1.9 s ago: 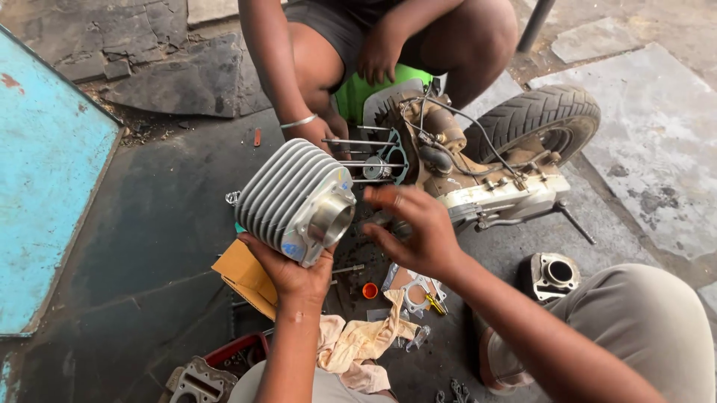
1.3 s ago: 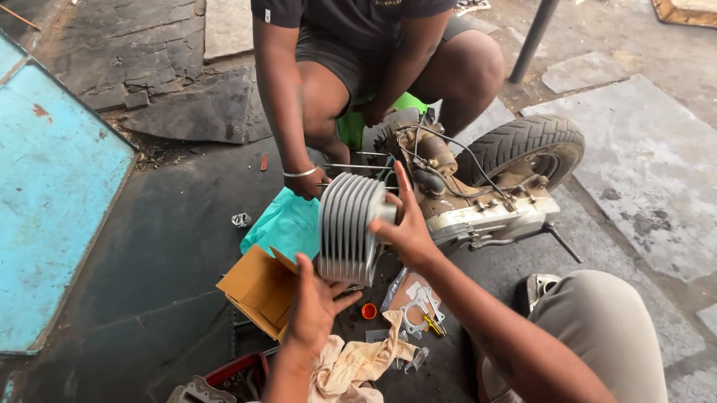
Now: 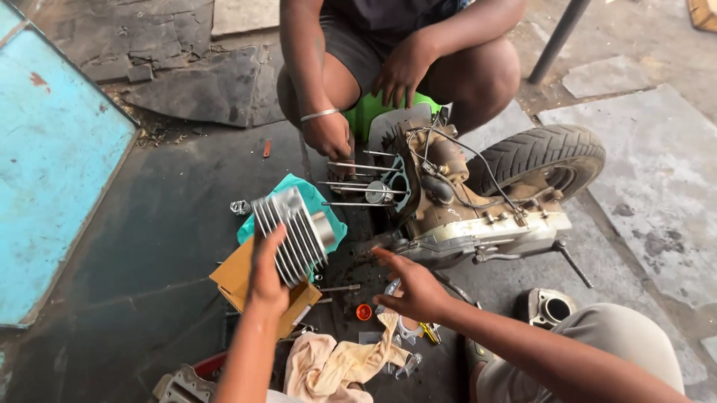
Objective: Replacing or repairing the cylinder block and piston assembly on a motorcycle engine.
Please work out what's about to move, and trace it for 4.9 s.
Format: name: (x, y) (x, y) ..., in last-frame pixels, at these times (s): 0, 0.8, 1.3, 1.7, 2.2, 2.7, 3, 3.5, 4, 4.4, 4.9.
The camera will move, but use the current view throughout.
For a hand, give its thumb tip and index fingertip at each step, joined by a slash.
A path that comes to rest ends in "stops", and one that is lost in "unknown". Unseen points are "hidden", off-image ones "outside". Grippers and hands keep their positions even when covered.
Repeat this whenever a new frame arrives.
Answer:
new silver finned cylinder block: (294, 233) (291, 197) (297, 191) (296, 188) (299, 185) (300, 184) (303, 181) (304, 178) (307, 174) (312, 173) (319, 170)
left hand: (280, 228)/(289, 217) (273, 184)/(291, 181) (280, 175)/(296, 173) (280, 174)/(295, 171) (285, 170)/(300, 169) (290, 168)/(302, 170) (292, 166)/(304, 166) (291, 159)/(305, 161) (294, 154)/(305, 159) (299, 149)/(309, 156) (309, 142)/(313, 154)
right hand: (377, 302)/(377, 243) (359, 303)/(349, 272) (359, 320)/(344, 292) (359, 323)/(345, 294) (360, 321)/(347, 295) (361, 320)/(350, 295) (363, 317)/(352, 294) (354, 285)/(345, 268) (318, 269)/(315, 258) (323, 238)/(325, 240) (321, 239)/(324, 242)

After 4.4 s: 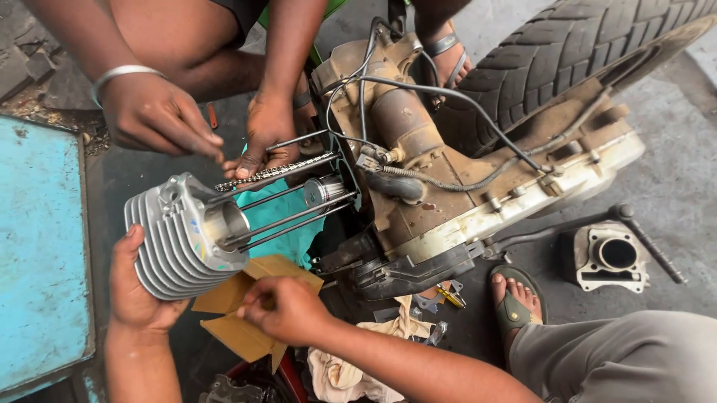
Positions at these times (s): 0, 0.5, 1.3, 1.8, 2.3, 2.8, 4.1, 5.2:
new silver finned cylinder block: (186, 236) (196, 227) (189, 229) (183, 243) (185, 250) (186, 249) (171, 250) (186, 242)
silver piston: (324, 194) (324, 194) (324, 194) (324, 194) (324, 194) (325, 189) (319, 185) (323, 178)
left hand: (135, 226)/(178, 206) (143, 209)/(185, 198) (137, 220)/(188, 204) (148, 236)/(181, 216) (139, 242)/(167, 214) (140, 245)/(148, 218) (128, 254)/(160, 217) (146, 248)/(172, 214)
right hand: (237, 318)/(249, 308) (237, 318)/(251, 308) (252, 303)/(265, 290) (259, 310)/(271, 292) (294, 245)/(319, 223) (290, 221)/(333, 204) (311, 210)/(302, 205) (311, 213)/(319, 202)

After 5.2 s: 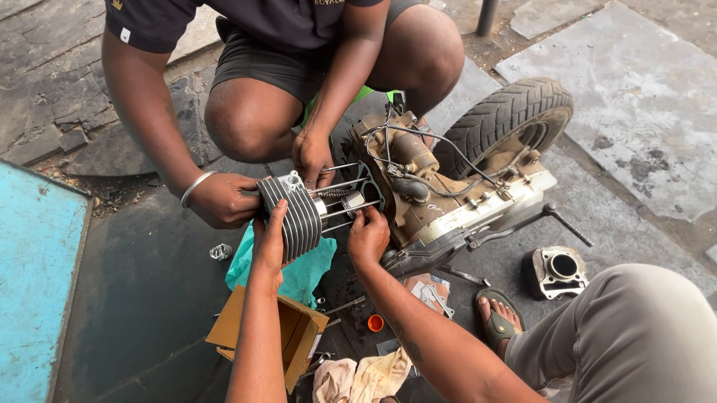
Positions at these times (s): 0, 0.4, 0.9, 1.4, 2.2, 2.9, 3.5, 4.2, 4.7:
new silver finned cylinder block: (291, 214) (293, 213) (295, 212) (296, 214) (297, 215) (280, 203) stops
silver piston: (354, 203) (355, 201) (356, 200) (360, 202) (356, 205) (352, 196) (386, 176) (371, 184) (350, 191)
cream cloth rag: (358, 380) (358, 380) (358, 380) (358, 380) (358, 380) (358, 380) (358, 380) (358, 380) outside
left hand: (282, 204)/(265, 206) (283, 203)/(268, 207) (284, 202)/(283, 207) (289, 204)/(271, 203) (289, 209)/(273, 205) (347, 345)/(320, 303) (349, 299)/(333, 284) (339, 315)/(334, 293) (355, 376)/(349, 369)
right hand: (361, 212)/(364, 207) (362, 211)/(367, 206) (365, 210)/(366, 206) (369, 208)/(373, 204) (369, 209)/(371, 207) (364, 198)/(368, 197) (378, 189)/(381, 187) (358, 209)/(357, 201) (344, 211)/(344, 208)

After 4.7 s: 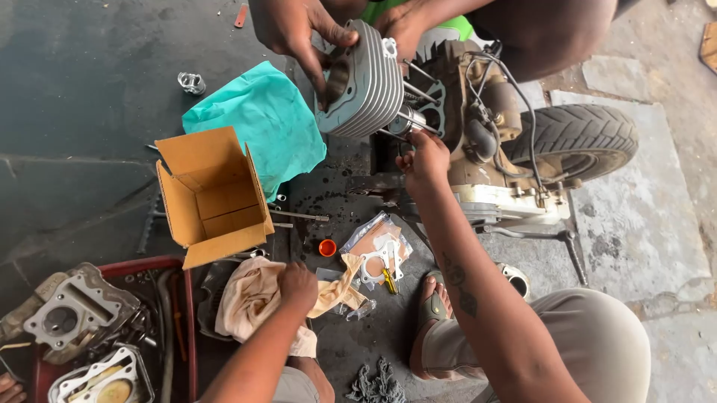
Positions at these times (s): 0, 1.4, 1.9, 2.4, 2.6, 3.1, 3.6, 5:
grey wad of cotton waste: (376, 383) (371, 361) (339, 137) hidden hidden hidden hidden hidden
left hand: (307, 285)/(302, 277) (391, 341)/(391, 334) (354, 129)/(346, 128) (404, 115)/(395, 106) (407, 115)/(405, 108) (402, 139)/(406, 136) (410, 105)/(408, 100) (401, 98)/(398, 99)
right hand: (417, 133)/(415, 130) (415, 134)/(412, 130) (433, 120)/(430, 118) (424, 127)/(418, 124) (426, 126)/(421, 126) (430, 119)/(426, 120) (429, 115)/(425, 114) (424, 115)/(420, 106)

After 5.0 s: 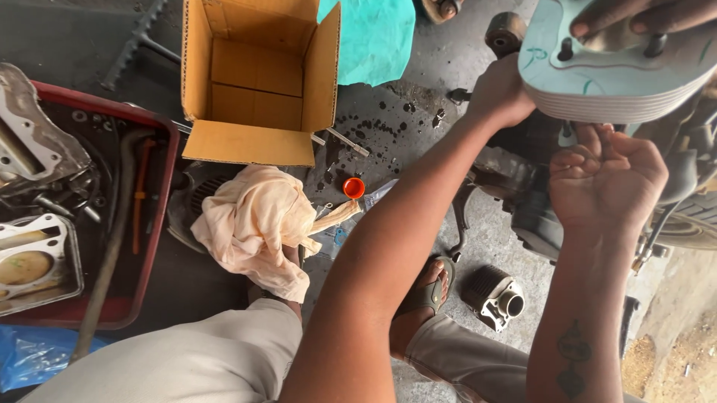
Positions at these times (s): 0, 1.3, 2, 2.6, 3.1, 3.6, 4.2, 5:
new silver finned cylinder block: (616, 50) (616, 50) (616, 50) (616, 50) (616, 50) (637, 62) (644, 67) (647, 65)
silver piston: hidden hidden hidden (626, 114) (599, 121) (606, 116) (608, 119) (613, 114)
grey wad of cotton waste: hidden hidden hidden (422, 71) (386, 145) stops
left hand: (549, 78)/(537, 75) (543, 113)/(547, 100) (558, 92)/(547, 65) (435, 67)/(421, 59) (635, 50)/(535, 28) (701, 48)/(588, 23) (698, 53)/(597, 36) (692, 54)/(596, 39)
right hand: (622, 134)/(606, 114) (619, 149)/(605, 126) (624, 144)/(608, 121) (607, 143)/(613, 124) (575, 148)/(578, 126) (595, 140)/(581, 120) (608, 139)/(582, 126) (612, 136)/(586, 121)

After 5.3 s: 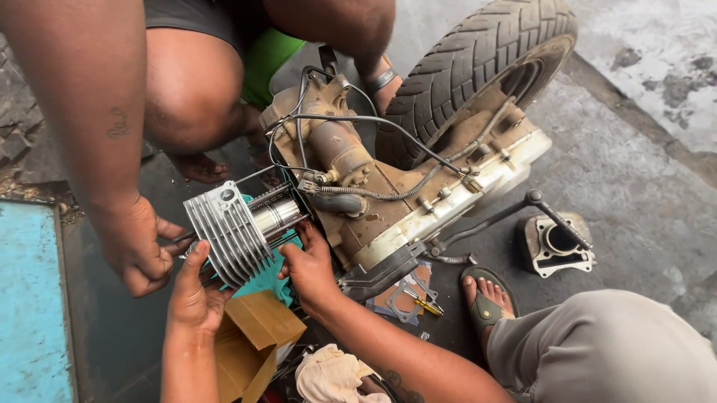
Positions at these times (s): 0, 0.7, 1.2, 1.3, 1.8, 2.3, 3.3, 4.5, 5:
new silver finned cylinder block: (227, 233) (236, 227) (237, 227) (238, 228) (241, 230) (242, 228) (242, 230) (242, 231) (242, 225)
left hand: (200, 246)/(219, 241) (255, 291)/(186, 265) (254, 298)/(249, 174) (251, 296)/(246, 176) (244, 288)/(226, 178) (247, 287)/(229, 177) (249, 291)/(222, 179) (253, 285)/(221, 180) (256, 276)/(220, 173)
right hand: (283, 246)/(288, 218) (290, 220)/(292, 211) (289, 221)/(289, 217) (290, 222)/(289, 217) (291, 224)/(291, 218) (292, 223)/(291, 218) (298, 239)/(297, 215) (295, 237)/(298, 216) (296, 233)/(302, 209)

